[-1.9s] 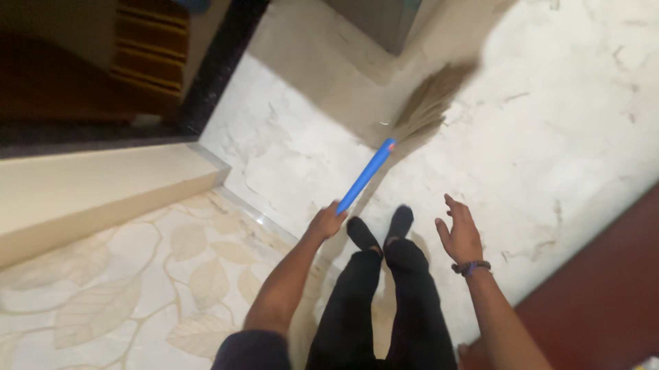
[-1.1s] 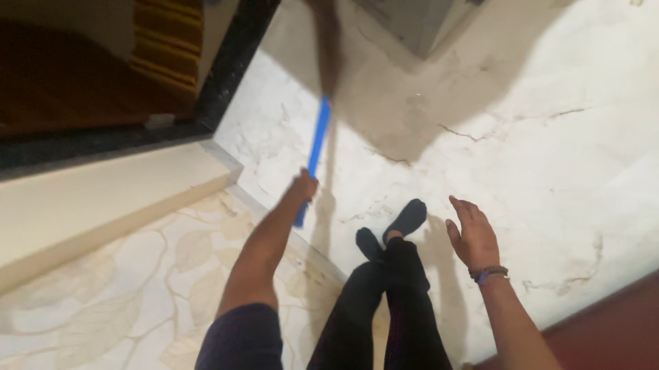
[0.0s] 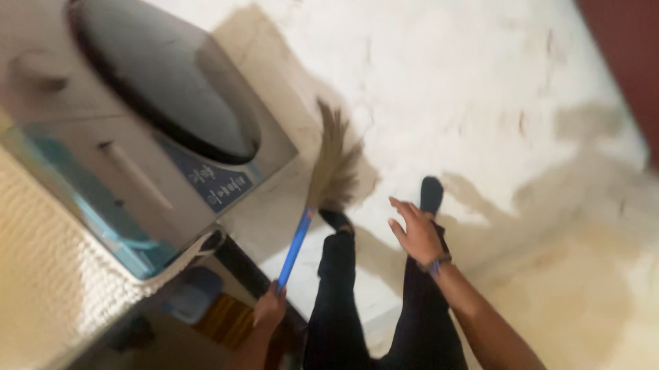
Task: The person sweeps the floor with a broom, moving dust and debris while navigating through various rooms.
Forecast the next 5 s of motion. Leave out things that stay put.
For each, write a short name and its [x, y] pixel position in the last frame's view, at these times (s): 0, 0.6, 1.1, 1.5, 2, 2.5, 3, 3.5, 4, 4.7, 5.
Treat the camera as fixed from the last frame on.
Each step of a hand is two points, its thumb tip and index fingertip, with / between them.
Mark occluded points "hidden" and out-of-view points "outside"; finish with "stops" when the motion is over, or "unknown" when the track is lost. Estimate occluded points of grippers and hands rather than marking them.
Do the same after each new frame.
grass broom with blue handle: [308, 214] [341, 196] [348, 116] [374, 240] [379, 130] [487, 276] [405, 180] [495, 246] [471, 140] [462, 71] [432, 41]
left hand: [288, 279]/[278, 269] [276, 257]/[271, 240] [305, 177]/[294, 176] [303, 246]/[300, 234] [335, 196]/[322, 199] [361, 241]/[361, 228] [322, 224]/[319, 213] [308, 210]/[305, 199] [373, 208]/[368, 196] [379, 130]/[373, 122] [341, 118]/[337, 113]
right hand: [388, 221]/[388, 199] [398, 275]/[408, 256] [389, 313]/[399, 297] [365, 296]/[377, 279] [333, 252]/[344, 237] [419, 313]/[438, 313] [368, 243]/[380, 235] [441, 265]/[456, 266] [435, 220]/[454, 208] [430, 146]/[446, 133] [414, 150]/[430, 132]

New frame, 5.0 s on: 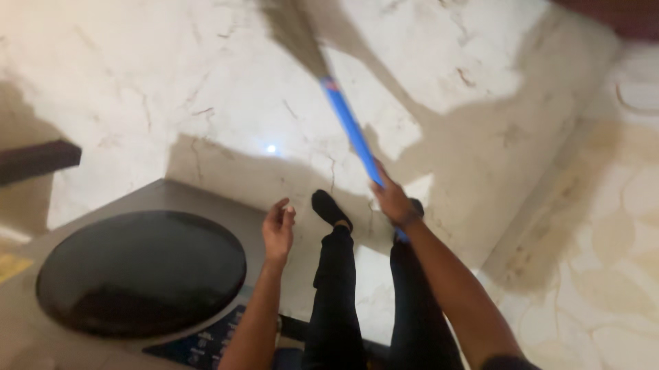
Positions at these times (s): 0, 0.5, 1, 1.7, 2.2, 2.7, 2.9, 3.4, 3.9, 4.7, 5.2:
grass broom with blue handle: [331, 88] [403, 85] [300, 90] [235, 74] [408, 63] outside outside [241, 15] [190, 74] [97, 37] [47, 57]
left hand: [292, 208]/[289, 200] [304, 226]/[303, 219] [288, 234]/[289, 228] [266, 218]/[268, 211] [302, 225]/[302, 222] [322, 155]/[320, 153] [289, 130]/[288, 130] [231, 107]/[232, 109] [233, 153]/[237, 152] [172, 60]/[184, 62] [142, 96]/[156, 97]
right hand: [375, 185]/[380, 160] [402, 169]/[414, 146] [356, 180]/[358, 153] [325, 129]/[315, 101] outside outside outside outside outside outside [101, 13]/[88, 6]

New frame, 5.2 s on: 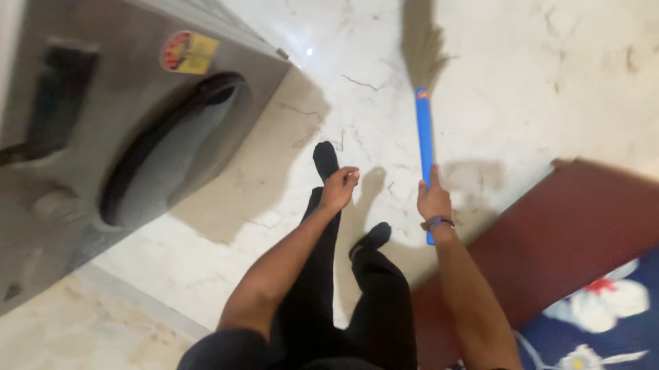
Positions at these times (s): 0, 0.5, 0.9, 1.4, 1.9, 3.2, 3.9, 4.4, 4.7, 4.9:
grass broom with blue handle: [422, 97] [313, 64] [315, 9] [273, 5] [256, 2] outside [286, 13] [291, 21] outside outside
left hand: [356, 176]/[355, 173] [362, 124]/[359, 124] [349, 76]/[342, 81] [319, 56]/[317, 62] [303, 48]/[297, 51] [314, 28]/[312, 36] [322, 65]/[315, 72] [318, 70]/[313, 76] [312, 45]/[304, 47] [324, 51]/[315, 51]
right hand: [419, 186]/[431, 167] [369, 154]/[369, 133] [398, 93]/[396, 79] outside outside outside outside outside outside outside

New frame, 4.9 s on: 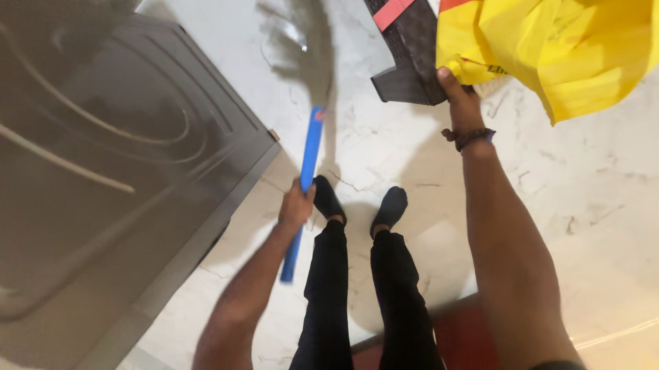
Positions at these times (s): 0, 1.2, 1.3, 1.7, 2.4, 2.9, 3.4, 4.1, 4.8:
grass broom with blue handle: [318, 116] [515, 89] [523, 118] [579, 88] outside [559, 44] outside outside outside
dark brown plastic table: [417, 49] outside stops
left hand: [313, 180]/[304, 170] [489, 164]/[483, 166] [484, 166]/[478, 165] [506, 162]/[496, 153] [500, 10]/outside [486, 140]/[484, 113] outside/[648, 117] outside outside
right hand: [446, 74]/[455, 60] [530, 270]/[535, 225] [528, 252]/[528, 214] [540, 212]/[534, 194] [510, 68]/[524, 50] [513, 180]/[504, 166] outside outside outside

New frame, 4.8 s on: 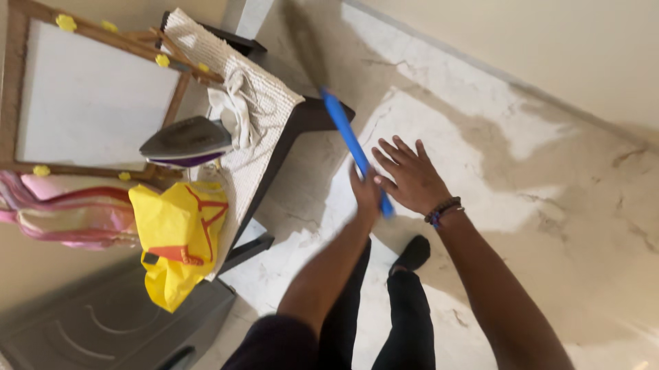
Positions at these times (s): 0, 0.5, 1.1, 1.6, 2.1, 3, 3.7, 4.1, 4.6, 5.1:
grass broom with blue handle: [331, 102] [304, 23] [342, 113] [379, 152] [425, 235] [361, 245] [361, 169] [551, 264] [476, 175] [606, 188]
left hand: [370, 168]/[357, 159] [343, 84]/[340, 82] [343, 193]/[338, 185] [333, 232]/[328, 216] [366, 271]/[367, 260] [322, 297]/[321, 287] [350, 218]/[348, 223] [472, 292]/[461, 283] [387, 196]/[382, 181] [509, 172]/[503, 158]
right hand: [377, 180]/[378, 150] [369, 143]/[370, 121] [394, 144]/[397, 119] [426, 213]/[431, 184] [400, 275]/[411, 251] [384, 310]/[394, 289] [467, 336]/[487, 320] [493, 351]/[516, 337] [522, 354]/[551, 346] [537, 309]/[572, 314]

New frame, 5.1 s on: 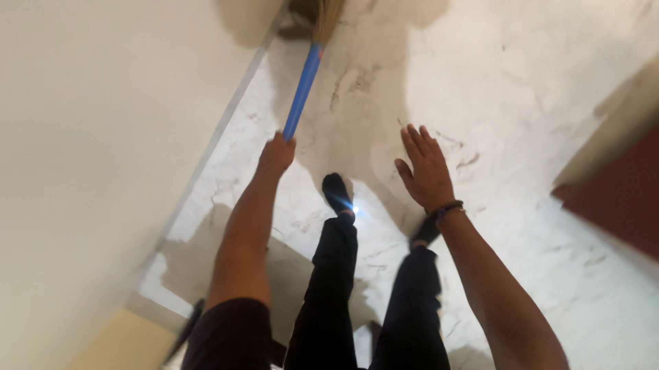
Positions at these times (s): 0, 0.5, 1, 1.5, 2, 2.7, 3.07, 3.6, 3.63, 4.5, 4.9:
grass broom with blue handle: [315, 51] [336, 111] [316, 194] outside [250, 129] [380, 174] [381, 295] [370, 245] [366, 236] [402, 292] [398, 271]
left hand: [294, 137]/[284, 137] [236, 188]/[231, 174] [227, 186]/[220, 172] [272, 42]/[257, 50] [168, 179]/[158, 174] [266, 192]/[263, 197] [298, 287]/[302, 277] [314, 224]/[321, 212] [311, 218]/[318, 206] [362, 268]/[368, 259] [380, 277]/[385, 263]
right hand: [399, 161]/[406, 130] [401, 221]/[427, 199] [340, 246]/[363, 236] [303, 211]/[327, 200] [292, 211]/[313, 195] [266, 222]/[284, 211] [298, 299]/[305, 292] [293, 263]/[308, 260] [291, 258]/[307, 255] [335, 295]/[345, 295] [317, 297]/[333, 293]

